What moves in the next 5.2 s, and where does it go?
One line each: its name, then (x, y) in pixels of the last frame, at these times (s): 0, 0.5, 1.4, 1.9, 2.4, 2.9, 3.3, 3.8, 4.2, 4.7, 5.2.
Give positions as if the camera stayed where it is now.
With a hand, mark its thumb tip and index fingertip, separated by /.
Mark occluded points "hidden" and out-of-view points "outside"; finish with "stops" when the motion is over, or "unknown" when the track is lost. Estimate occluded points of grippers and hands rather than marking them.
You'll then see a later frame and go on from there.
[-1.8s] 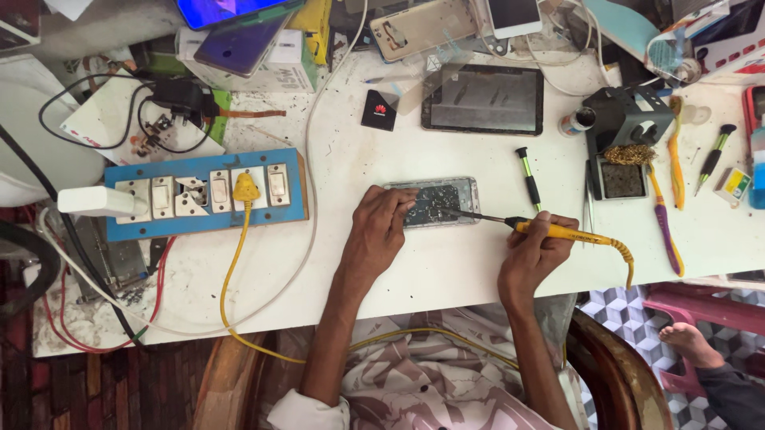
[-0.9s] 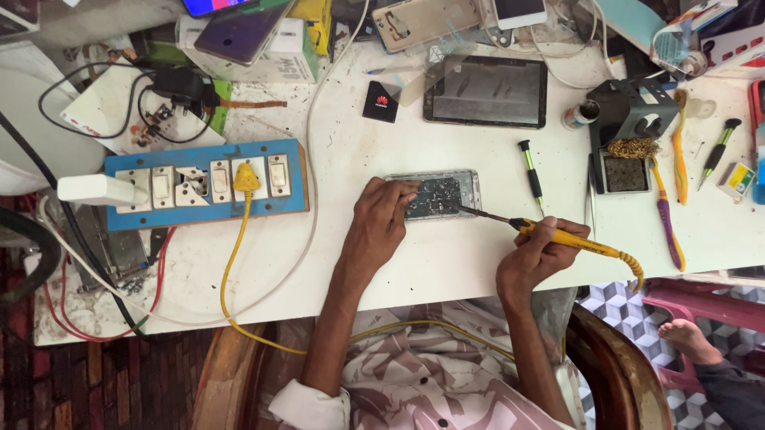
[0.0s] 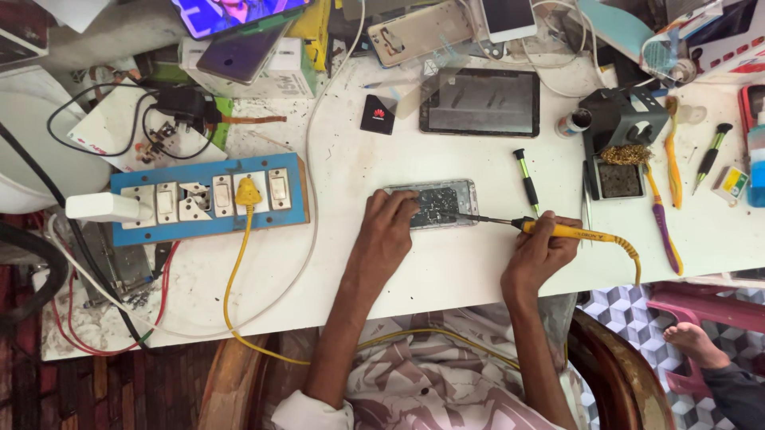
yellow soldering iron: (555, 231) (554, 231) (570, 233) (567, 230) (561, 230) (563, 235) (564, 237) (560, 240) (569, 244) (555, 249) (550, 249)
left hand: (403, 220)/(415, 207) (403, 221)/(415, 203) (414, 200)/(421, 195) (419, 204)/(425, 200) (419, 206)/(424, 203) (416, 207)/(422, 202) (416, 212)/(422, 205) (415, 214)/(420, 208) (416, 214)/(421, 206) (416, 214)/(422, 208) (410, 210)/(415, 204)
right hand: (552, 212)/(546, 224) (551, 214)/(545, 224) (567, 216)/(557, 224) (559, 212)/(552, 220) (554, 213)/(548, 224) (559, 217)/(552, 227) (558, 218)/(551, 230) (554, 222)/(545, 231) (564, 225)/(556, 233) (550, 231)/(548, 242) (542, 229)/(539, 237)

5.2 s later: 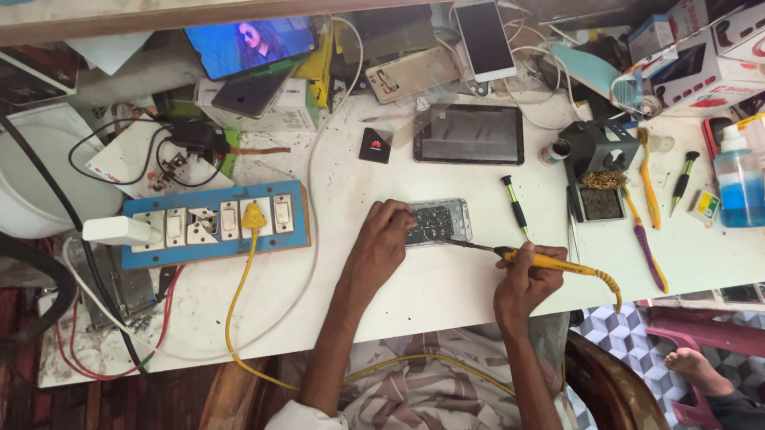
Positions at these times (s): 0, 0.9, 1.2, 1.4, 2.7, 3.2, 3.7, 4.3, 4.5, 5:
yellow soldering iron: (537, 259) (537, 251) (538, 241) (535, 238) (542, 241) (543, 206) (544, 217) (558, 248) (555, 247) (549, 244)
left hand: (406, 225)/(410, 219) (413, 221)/(416, 216) (410, 217)/(416, 213) (410, 218)/(414, 215) (412, 219)/(415, 214) (416, 225)/(419, 220) (411, 225)/(414, 221) (395, 215)/(399, 212) (384, 214)/(386, 211) (397, 215)/(401, 213)
right hand: (529, 240)/(526, 248) (526, 233)/(529, 243) (526, 225)/(525, 235) (524, 222)/(522, 232) (538, 225)/(530, 233) (532, 193)/(528, 206) (535, 204)/(531, 215) (557, 230)/(544, 242) (552, 230)/(540, 241) (543, 226)/(534, 238)

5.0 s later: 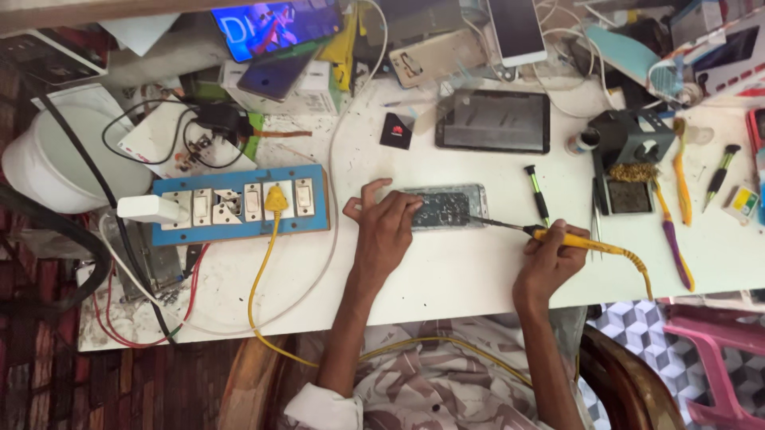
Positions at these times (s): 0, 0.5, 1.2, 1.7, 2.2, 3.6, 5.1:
left hand: (413, 205)/(417, 203) (423, 208)/(427, 203) (429, 214)/(435, 209) (429, 199)/(433, 193) (428, 198)/(434, 192) (433, 198)/(434, 195) (424, 199)/(430, 194)

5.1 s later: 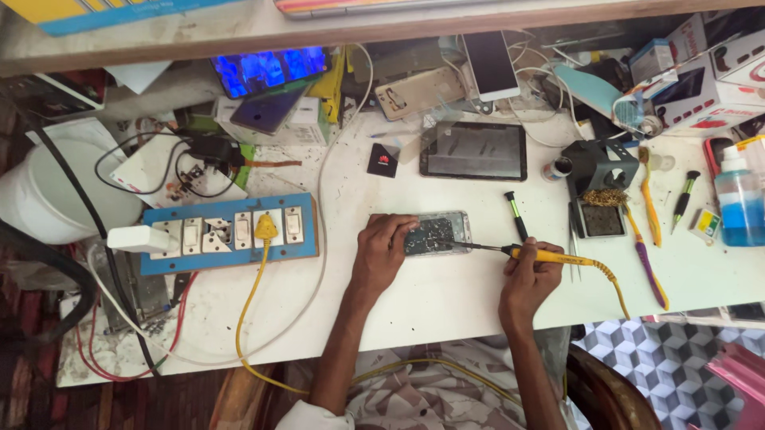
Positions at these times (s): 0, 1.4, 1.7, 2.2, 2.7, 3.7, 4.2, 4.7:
left hand: (409, 226)/(415, 221) (409, 237)/(419, 235) (411, 236)/(421, 232) (419, 241)/(427, 235) (420, 240)/(430, 236) (414, 245)/(426, 237) (413, 248)/(422, 236) (413, 260)/(422, 249)

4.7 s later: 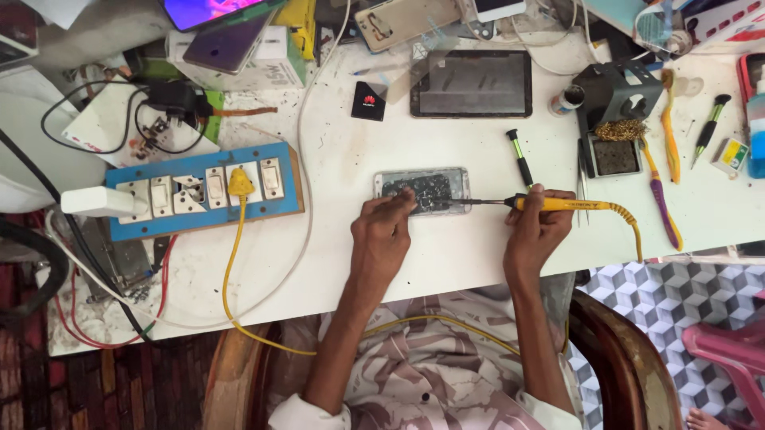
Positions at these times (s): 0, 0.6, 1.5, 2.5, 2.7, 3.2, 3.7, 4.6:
yellow soldering iron: (546, 204) (561, 206) (570, 212) stops
black and green screwdriver: (522, 161) (522, 161) (522, 161) (376, 182) (384, 175) (476, 128) (464, 116) (464, 116)
left hand: (401, 209)/(410, 196) (411, 193)/(418, 178) (512, 135)/(545, 131) (378, 166)/(378, 171) (376, 170)/(384, 171) (475, 111)/(472, 97) (527, 128)/(537, 128) (558, 111)/(558, 104)
right hand: (539, 187)/(536, 197) (552, 188)/(549, 199) (560, 195)/(557, 205) stops

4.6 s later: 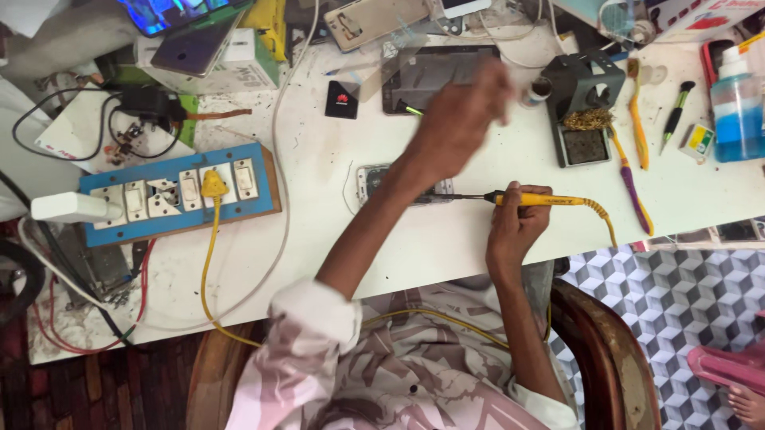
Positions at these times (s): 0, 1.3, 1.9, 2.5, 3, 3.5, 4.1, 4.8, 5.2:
yellow soldering iron: (526, 199) (516, 194) (516, 192) (518, 188) stops
metal tweezers: hidden (350, 201) (334, 159) (360, 159) stops
left hand: (505, 99)/(506, 93) (331, 208)/(330, 206) (326, 150)/(340, 156) (323, 143)/(338, 151) (337, 141)/(351, 144) (341, 150)/(343, 148) (339, 155)/(347, 154) (343, 150)/(354, 150) (346, 148)/(356, 148)
right hand: (515, 184)/(514, 194) (506, 179)/(506, 188) (510, 176)/(510, 186) (509, 172)/(509, 182) stops

